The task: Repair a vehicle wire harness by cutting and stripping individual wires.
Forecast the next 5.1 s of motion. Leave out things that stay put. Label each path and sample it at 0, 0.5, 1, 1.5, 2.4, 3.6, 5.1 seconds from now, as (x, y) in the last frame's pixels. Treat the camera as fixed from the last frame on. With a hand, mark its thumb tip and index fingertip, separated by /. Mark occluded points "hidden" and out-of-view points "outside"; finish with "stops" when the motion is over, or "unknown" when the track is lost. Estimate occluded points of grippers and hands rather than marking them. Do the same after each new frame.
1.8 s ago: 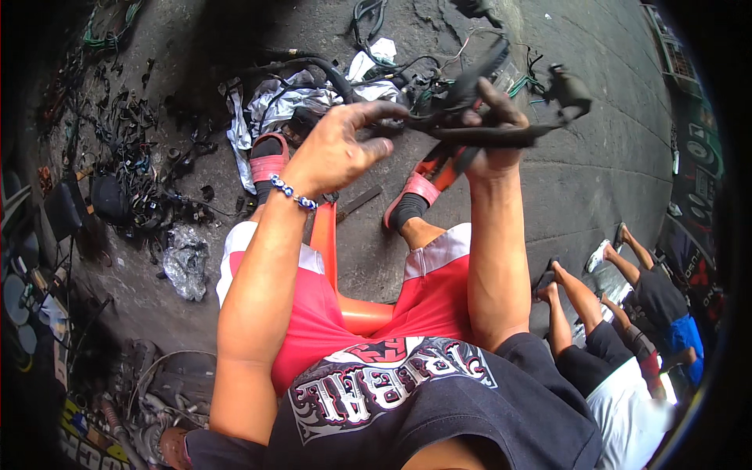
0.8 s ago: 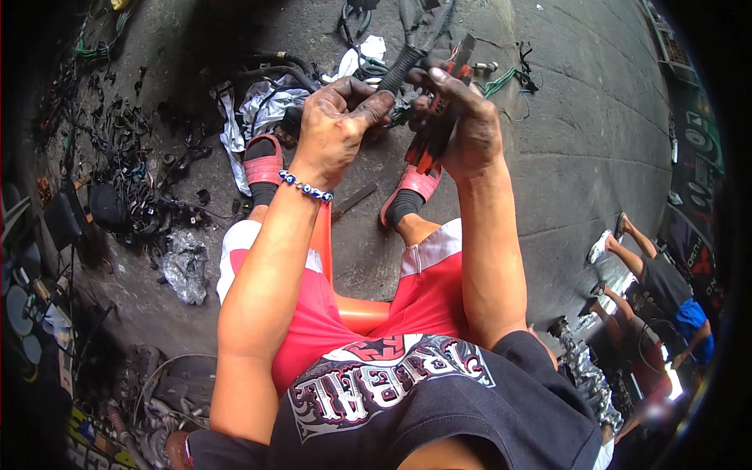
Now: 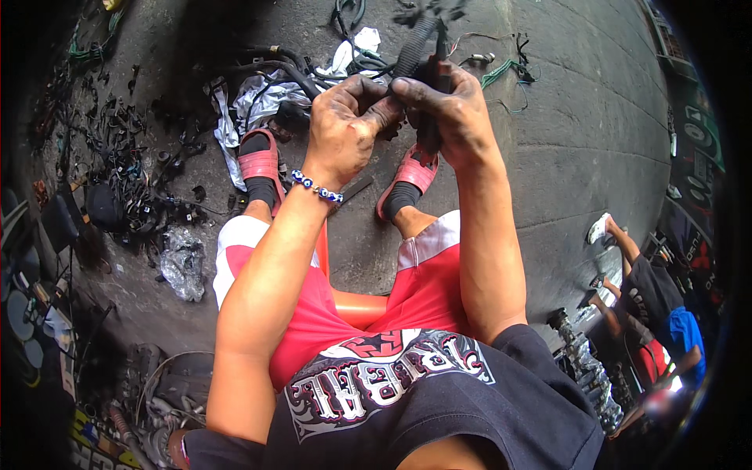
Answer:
black sleeved wire harness: (402, 73) (384, 76) (327, 70) (340, 78) (339, 97) (340, 94) (359, 92)
orange and black utility knife: (435, 100) (431, 86) (394, 91) (416, 85) (416, 93) (406, 97) (414, 97)
left hand: (399, 104)/(396, 99) (378, 84)/(364, 77) (347, 77)/(334, 87) (354, 92)/(349, 92) (332, 81)/(327, 91) (347, 98)/(350, 90) (374, 104)/(352, 110)
right hand: (404, 81)/(410, 70) (402, 95)/(405, 93) (385, 106)/(392, 101) (376, 105)/(383, 93) (374, 101)/(378, 98) (371, 93)/(381, 102) (390, 72)/(389, 77)

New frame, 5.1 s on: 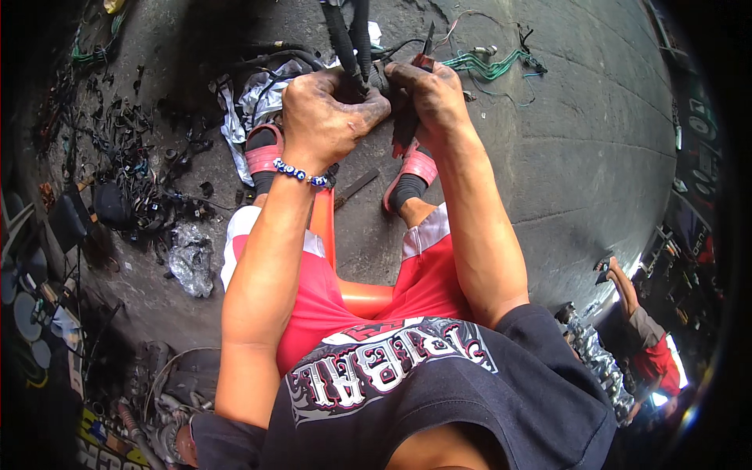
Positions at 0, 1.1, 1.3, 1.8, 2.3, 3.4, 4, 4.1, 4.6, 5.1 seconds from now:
black sleeved wire harness: (361, 85) (347, 58) (337, 63) (324, 82) (268, 68) (196, 111) (275, 60) (312, 66) (329, 65) (338, 72)
orange and black utility knife: (415, 88) (413, 67) (413, 66) (422, 70) (441, 88) (374, 95) (387, 70) (393, 75) stops
piece of black corrugated sleeve: hidden (356, 44) (354, 52) (357, 62) (419, 42) (292, 60) hidden hidden hidden hidden
left hand: (376, 95)/(355, 102) (369, 64)/(353, 89) (367, 73)/(345, 96) (363, 98)/(360, 92) (305, 63)/(312, 51) (202, 93)/(215, 128) (268, 59)/(288, 59) (314, 61)/(321, 63) (341, 68)/(338, 71) (341, 72)/(344, 75)
right hand: (390, 64)/(390, 69) (378, 72)/(386, 73) (381, 70)/(386, 71) (382, 71)/(387, 68) (447, 41)/(452, 46) (339, 60)/(340, 50) (356, 81)/(358, 73) (353, 60)/(351, 56) (353, 53)/(353, 53) (365, 61)/(366, 66)

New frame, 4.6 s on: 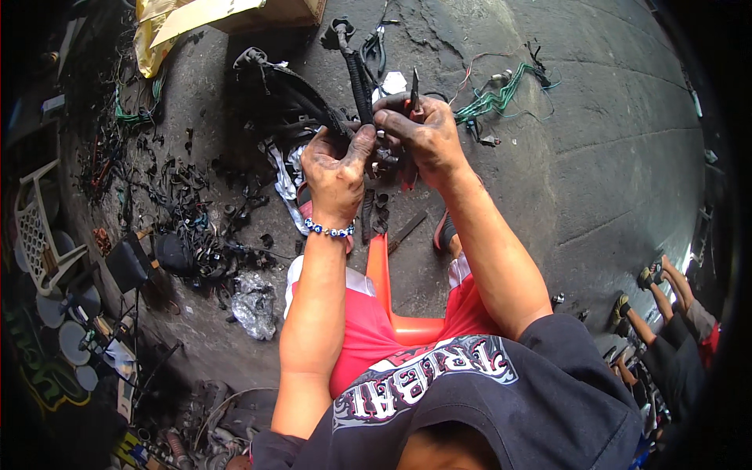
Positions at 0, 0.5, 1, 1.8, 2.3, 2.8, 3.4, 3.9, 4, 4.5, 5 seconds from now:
black sleeved wire harness: (360, 129) (368, 135) (365, 134) (371, 131) (343, 123) (356, 127) (352, 132) (353, 127) (352, 127) (356, 130) (378, 138)
orange and black utility knife: (412, 123) (413, 126) (413, 128) (419, 126) (397, 121) (393, 133) (445, 108) (411, 112) (410, 110) (414, 116) (416, 121)
left hand: (370, 131)/(368, 133) (370, 134)/(373, 136) (363, 135)/(370, 128) (383, 142)/(384, 134) (348, 126)/(356, 130) (358, 129)/(365, 138) (361, 139)/(365, 156) (361, 135)/(366, 149) (362, 134)/(366, 147) (365, 136)/(369, 144) (384, 148)/(386, 143)
right hand: (377, 116)/(377, 115) (388, 121)/(390, 126) (384, 112)/(384, 115) (388, 112)/(391, 112) (396, 138)/(391, 96) (403, 145)/(395, 126) (436, 113)/(437, 98) (389, 136)/(392, 129) (388, 135)/(391, 130) (385, 121)/(389, 126) (388, 124)/(394, 133)

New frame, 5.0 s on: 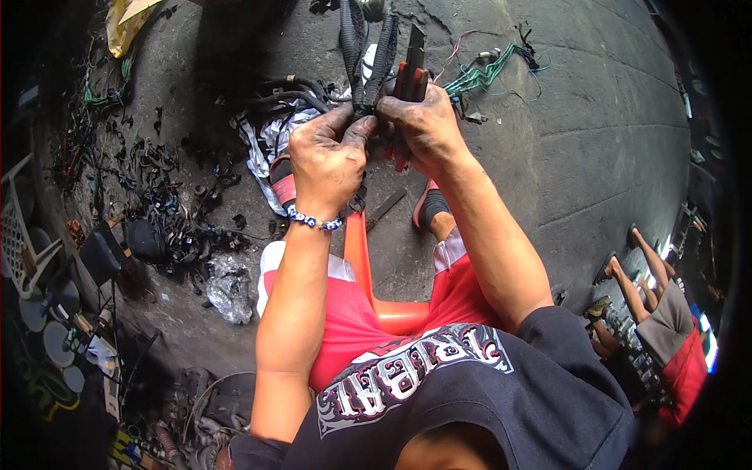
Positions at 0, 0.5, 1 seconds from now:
left hand: (370, 122)/(372, 116) (368, 122)/(367, 111) (375, 114)/(349, 104)

